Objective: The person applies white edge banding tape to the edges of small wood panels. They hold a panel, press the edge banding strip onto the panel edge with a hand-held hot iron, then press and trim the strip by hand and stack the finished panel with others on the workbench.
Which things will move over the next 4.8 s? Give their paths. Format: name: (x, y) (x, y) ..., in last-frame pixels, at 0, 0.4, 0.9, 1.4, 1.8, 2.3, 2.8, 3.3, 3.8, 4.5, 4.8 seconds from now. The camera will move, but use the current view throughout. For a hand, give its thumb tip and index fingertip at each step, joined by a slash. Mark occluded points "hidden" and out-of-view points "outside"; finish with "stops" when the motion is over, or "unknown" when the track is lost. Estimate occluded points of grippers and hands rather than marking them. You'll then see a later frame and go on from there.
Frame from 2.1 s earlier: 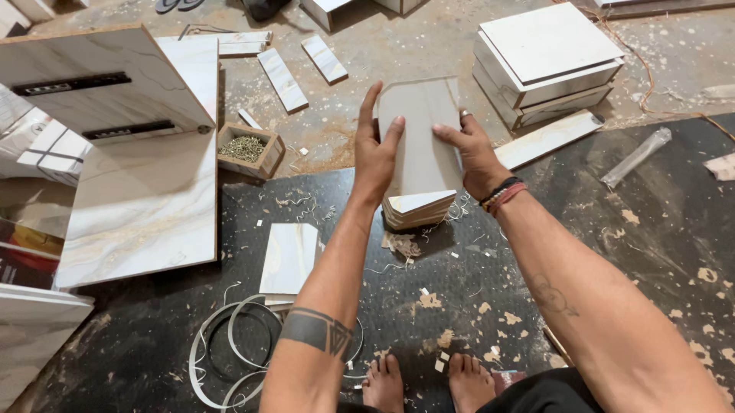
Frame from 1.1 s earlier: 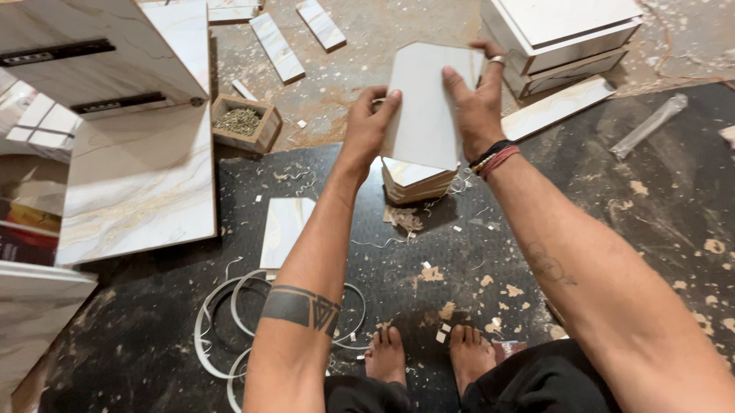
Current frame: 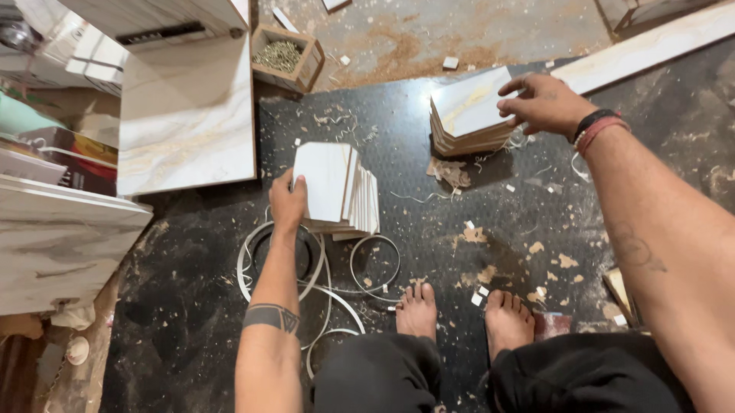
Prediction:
white marble-patterned panel with clipped corners: (474, 101) (474, 101) (489, 79) (492, 88) (525, 48) (512, 33) (504, 70) (540, 65) (473, 177) (462, 185) (461, 189)
coiled white edge banding strip: (308, 281) (308, 281) (304, 278) (315, 259) (321, 260) (319, 256) (314, 258) (323, 254) (324, 248) (315, 251) (310, 255)
left hand: (303, 168)/(294, 158) (358, 253)/(370, 243) (396, 304)/(400, 298) (427, 280)/(434, 261) (440, 283)/(437, 265) (445, 290)/(443, 274) (447, 296)/(446, 279) (439, 282)/(444, 262) (447, 228)/(453, 207) (461, 222)/(464, 198) (448, 224)/(449, 208)
right hand: (498, 102)/(500, 91) (504, 118)/(504, 107) (478, 137)/(479, 102) (454, 178)/(453, 140) (489, 131)/(500, 146) (465, 123)/(487, 93) (473, 163)/(501, 130) (488, 142)/(507, 133) (481, 210)/(471, 194) (479, 217)/(482, 202) (498, 213)/(499, 200)

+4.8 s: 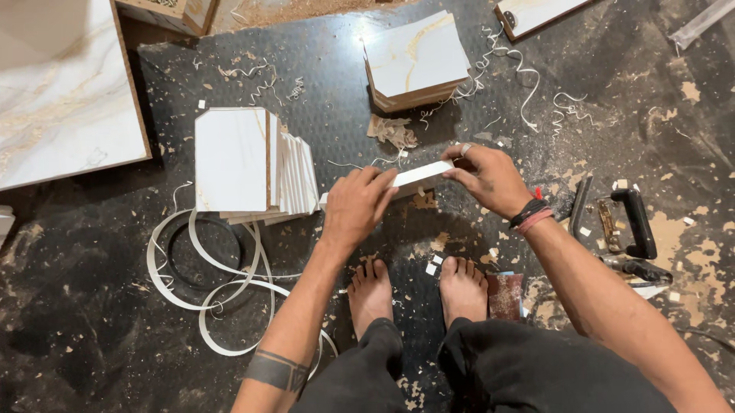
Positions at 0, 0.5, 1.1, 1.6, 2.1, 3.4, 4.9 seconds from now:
white marble-patterned panel with clipped corners: (413, 180) (425, 163) (426, 163) (427, 159) (430, 158) (401, 167) (394, 167)
old iron with black handle: (617, 227) (617, 227) (617, 227) (613, 233) (511, 163) (430, 153) (422, 152)
left hand: (396, 190)/(395, 172) (408, 171)/(405, 155) (411, 169)/(407, 154) (417, 163)/(411, 149) (419, 162)/(413, 148) (400, 171)/(392, 153) (385, 164)/(377, 160)
right hand: (447, 173)/(448, 157) (461, 157)/(461, 141) (584, 163)/(595, 152) (608, 184)/(614, 199) (533, 115)/(533, 124) (423, 103)/(447, 102) (399, 111)/(422, 116)

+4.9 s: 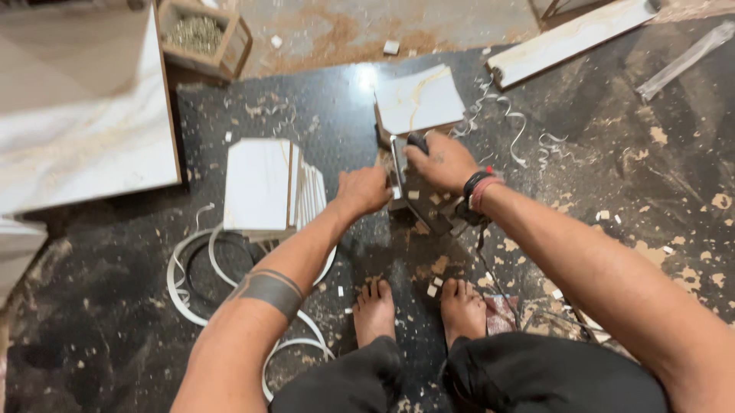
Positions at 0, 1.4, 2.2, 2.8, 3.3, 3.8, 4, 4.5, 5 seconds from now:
white marble-patterned panel with clipped corners: (397, 197) (396, 198) (412, 192) (412, 192) (413, 194) (419, 191) (420, 190) (413, 198) (417, 192)
coiled white edge banding strip: (230, 281) (233, 291) (232, 289) (245, 291) (233, 289) stops
old iron with black handle: (425, 181) (433, 194) (471, 184) (591, 257) hidden hidden hidden (547, 240) (547, 240)
left hand: (389, 194)/(382, 191) (394, 191)/(393, 181) (396, 193)/(394, 185) (389, 199)/(387, 189) (393, 195)/(393, 183) (405, 189)/(402, 183) (405, 187)/(403, 183) (406, 195)/(400, 187) (406, 194)/(403, 184)
right hand: (404, 147)/(424, 152) (405, 141)/(426, 142) (465, 131)/(479, 134) (574, 245)/(582, 238) (435, 190)/(434, 173) (439, 186)/(441, 176) (439, 187)/(441, 174) (396, 155)/(406, 162) (414, 149)/(418, 175)

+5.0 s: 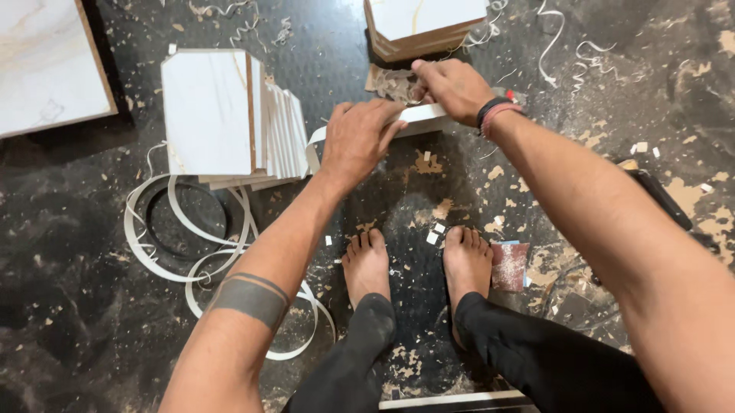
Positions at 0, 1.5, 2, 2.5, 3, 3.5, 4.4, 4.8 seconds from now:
left hand: (404, 124)/(401, 111) (390, 131)/(391, 124) (396, 131)/(393, 121) (392, 124)/(388, 119) (394, 121)/(390, 116) (398, 121)/(392, 117) (410, 130)/(407, 119) (409, 128)/(405, 120)
right hand: (415, 64)/(418, 99) (364, 69)/(389, 86) (493, 63)/(501, 92) (480, 99)/(478, 107) (480, 91)/(491, 99) (479, 59)/(497, 68) (439, 75)/(450, 82) (450, 79)/(466, 78)

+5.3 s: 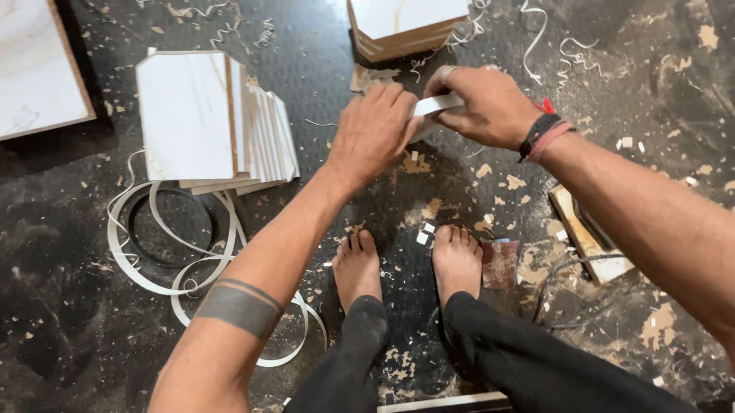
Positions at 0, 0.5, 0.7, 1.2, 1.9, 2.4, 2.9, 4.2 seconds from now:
white marble-patterned panel with clipped corners: (427, 115) (440, 141) (435, 140) (430, 142) (429, 145) (431, 144) (435, 142) (452, 138)
coiled white edge banding strip: (186, 250) (201, 245) (200, 246) (205, 245) (210, 250) (206, 249) (204, 244) (198, 241)
old iron with black handle: (597, 218) (597, 218) (597, 218) (597, 218) (597, 218) (597, 218) (601, 200) (499, 163)
left hand: (419, 122)/(407, 108) (434, 142)/(424, 137) (427, 144)/(417, 139) (426, 144)/(417, 139) (422, 149)/(414, 142) (424, 149)/(416, 142) (430, 147)/(424, 138) (437, 142)/(437, 132)
right hand: (436, 112)/(436, 94) (461, 147)/(463, 126) (460, 148)/(458, 125) (526, 97)/(528, 111) (666, 166)/(666, 165) (666, 165)/(657, 179) (601, 163)/(607, 162) (560, 101)/(538, 133)

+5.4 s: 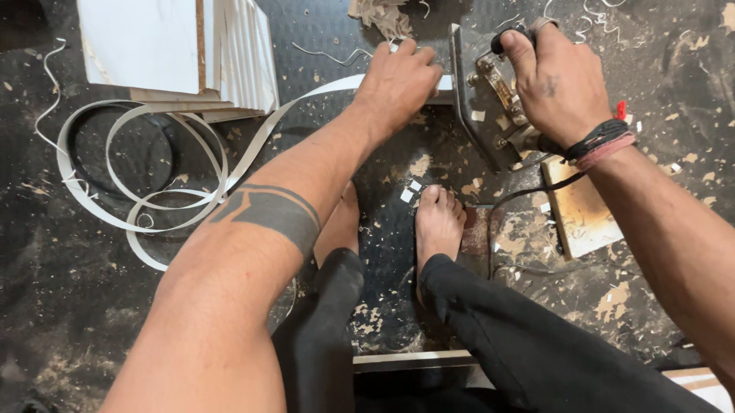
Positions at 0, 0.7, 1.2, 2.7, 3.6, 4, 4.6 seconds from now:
white marble-patterned panel with clipped corners: (441, 92) (419, 91) (392, 91) (374, 97) (403, 97) (413, 97) (410, 98)
old iron with black handle: (496, 101) (481, 93) (439, 90) (416, 94) (483, 101) (498, 114) (582, 167)
left hand: (424, 87)/(428, 81) (396, 95)/(392, 81) (377, 92)/(379, 81) (336, 108)/(345, 88) (379, 101)/(376, 88) (370, 101)/(366, 91) (367, 103)/(362, 90)
right hand: (510, 36)/(529, 55) (478, 32)/(507, 35) (426, 27)/(464, 40) (404, 23)/(436, 40) (506, 38)/(509, 67) (561, 42)/(534, 84) (615, 123)/(593, 135)

